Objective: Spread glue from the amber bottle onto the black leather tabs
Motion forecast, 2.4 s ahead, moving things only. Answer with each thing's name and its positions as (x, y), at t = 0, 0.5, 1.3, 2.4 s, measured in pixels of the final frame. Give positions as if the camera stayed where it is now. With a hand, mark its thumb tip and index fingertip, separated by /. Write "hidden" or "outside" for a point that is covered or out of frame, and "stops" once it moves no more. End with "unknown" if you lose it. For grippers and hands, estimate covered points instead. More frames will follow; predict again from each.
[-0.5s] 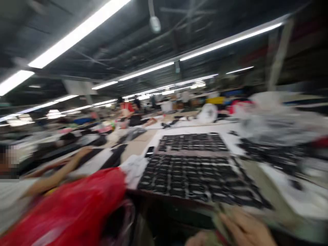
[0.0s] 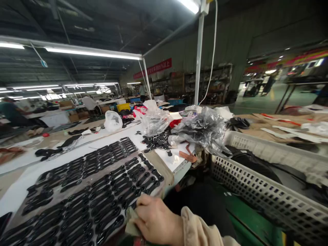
beige cloth rag: (132, 222) (174, 187) (152, 236) (151, 196)
right hand: (134, 220)/(142, 223) (177, 168)/(174, 170) (146, 225)/(150, 228) (143, 182)/(140, 188)

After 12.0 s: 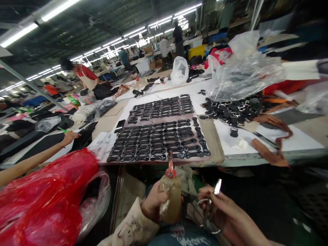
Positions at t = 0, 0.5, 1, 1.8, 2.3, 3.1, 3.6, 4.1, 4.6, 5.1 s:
amber glue bottle with red nozzle: (170, 197) (162, 214) (161, 211) (158, 208) (161, 208) (163, 210) (163, 211) (164, 210) (165, 211) (165, 214)
metal scissors: (212, 205) (184, 227) (169, 220) (176, 211) (177, 206) (177, 210) (178, 207) (178, 205) (184, 210) (191, 220)
left hand: (168, 196)/(178, 184) (162, 215)/(171, 203) unknown
right hand: (213, 194)/(204, 191) (191, 235)/(176, 216) (173, 242)/(163, 211) (172, 204)/(167, 208) (172, 200)/(171, 207) (168, 210)/(173, 206) (170, 204)/(175, 204) (171, 201)/(175, 201) (182, 195)/(175, 205) (186, 221)/(181, 218)

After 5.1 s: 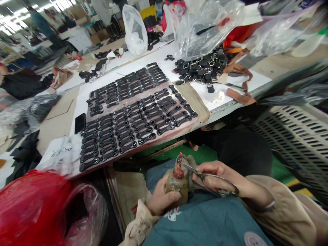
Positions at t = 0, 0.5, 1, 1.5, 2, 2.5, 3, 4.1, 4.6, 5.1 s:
amber glue bottle with red nozzle: (177, 187) (184, 187) (174, 191) (174, 191) (175, 191) (174, 187) (173, 187) (175, 190) (177, 189) (171, 189)
metal scissors: (206, 178) (227, 177) (221, 179) (203, 177) (200, 174) (198, 172) (194, 171) (214, 182) (214, 181) (233, 160)
left hand: (180, 195)/(183, 177) (189, 198)/(186, 184) (175, 194)/(179, 173) (175, 194)/(179, 172) (180, 193)/(174, 172) (181, 192)/(172, 172) (179, 190)/(170, 173) (178, 196)/(175, 176) (179, 197)/(177, 177) (176, 192)/(171, 173)
right hand: (204, 182)/(193, 182) (228, 185)/(228, 176) (218, 183)/(207, 181) (200, 176)/(192, 180) (198, 165)/(190, 177) (195, 163)/(189, 174) (190, 158)/(185, 171) (202, 180)/(206, 193) (206, 184)/(208, 195) (235, 149)/(221, 163)

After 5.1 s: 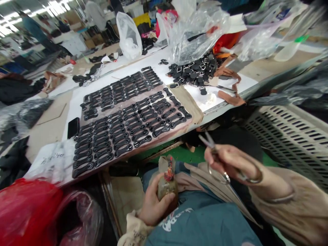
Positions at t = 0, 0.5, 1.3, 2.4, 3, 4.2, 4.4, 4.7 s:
metal scissors: (223, 157) (191, 177) (188, 178) (194, 181) (201, 178) (188, 175) stops
right hand: (224, 147)/(213, 160) (181, 175)/(186, 189) (177, 175)/(184, 187) (183, 184)/(191, 188) (196, 174)/(194, 186) (180, 167)/(181, 182) (180, 172)/(182, 185) (178, 170)/(182, 183)

